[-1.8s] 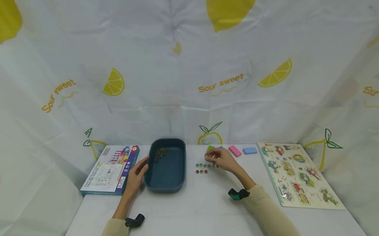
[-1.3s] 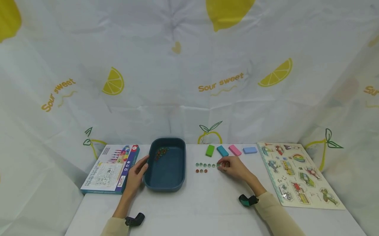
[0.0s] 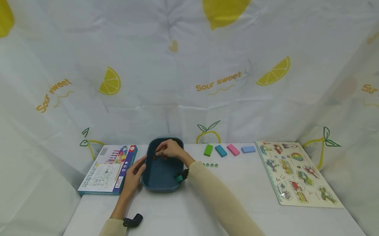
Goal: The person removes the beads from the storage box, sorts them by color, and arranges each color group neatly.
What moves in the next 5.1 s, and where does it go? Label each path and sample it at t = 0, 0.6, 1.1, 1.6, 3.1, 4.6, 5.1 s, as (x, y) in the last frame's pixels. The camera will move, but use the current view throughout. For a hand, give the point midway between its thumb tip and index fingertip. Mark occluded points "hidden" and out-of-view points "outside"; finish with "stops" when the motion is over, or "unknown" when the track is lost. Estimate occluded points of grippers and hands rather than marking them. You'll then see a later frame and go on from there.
red glass bead: hidden (155, 157) (176, 154) (208, 170) hidden (208, 171) (208, 171)
red glass bead: hidden hidden hidden hidden (157, 154) (203, 164) (213, 171)
right hand: (161, 154) (157, 160) (180, 154) (212, 172) (163, 153) (207, 165) (217, 173)

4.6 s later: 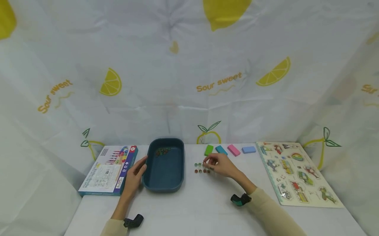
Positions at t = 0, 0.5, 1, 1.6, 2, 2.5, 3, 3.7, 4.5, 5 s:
red glass bead: (204, 164) (213, 171) stops
red glass bead: hidden hidden hidden hidden hidden (157, 156) (179, 155) (217, 171) stops
right hand: (208, 165) (218, 173) (213, 165) (168, 149) (160, 156) (159, 156) (182, 156) (221, 173) (198, 157) (166, 146)

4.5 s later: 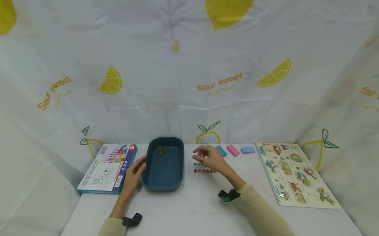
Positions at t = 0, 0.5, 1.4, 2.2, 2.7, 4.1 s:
red glass bead: hidden hidden (163, 152) (198, 155) (221, 171) (219, 171)
right hand: (197, 156) (166, 145) (166, 153) (201, 156) (225, 173) (163, 152)

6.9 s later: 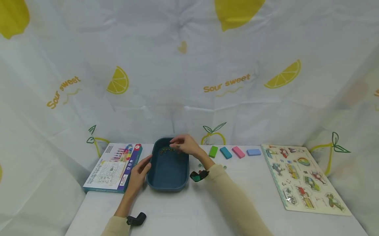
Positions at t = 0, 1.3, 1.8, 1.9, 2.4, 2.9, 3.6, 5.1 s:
red glass bead: hidden (164, 149) (215, 165) (222, 167) (228, 173) stops
red glass bead: hidden hidden hidden hidden hidden hidden (163, 151) (233, 174)
right hand: (175, 145) (168, 150) (219, 166) (226, 169) (232, 175) (219, 160) (166, 150) (238, 176)

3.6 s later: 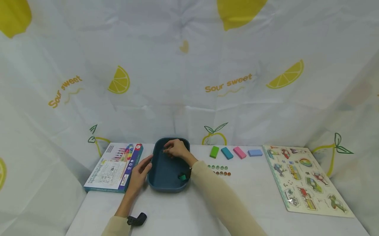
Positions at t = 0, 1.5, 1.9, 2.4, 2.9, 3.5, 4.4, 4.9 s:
red glass bead: (164, 151) (234, 175) stops
red glass bead: hidden hidden hidden hidden hidden (167, 153) (229, 167) (237, 175)
right hand: (167, 150) (239, 176) (237, 176) (221, 159) (174, 145) (170, 152) (233, 169) (242, 176)

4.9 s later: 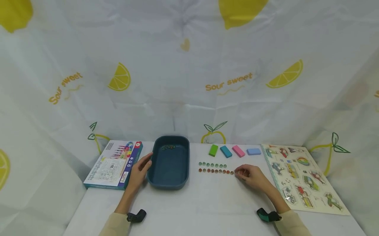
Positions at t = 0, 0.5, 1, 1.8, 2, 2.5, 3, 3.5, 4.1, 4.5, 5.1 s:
green glass bead: hidden hidden hidden (164, 145) (180, 144) (229, 164) (228, 165) (228, 166) (228, 166) (228, 166) hidden
small glass bead: hidden hidden hidden hidden hidden hidden hidden hidden hidden (167, 149) (177, 143)
right hand: (241, 175) (220, 153) (171, 144) (169, 145) (185, 146) (234, 165) (233, 168) (212, 146) (171, 146) (170, 147) (182, 143)

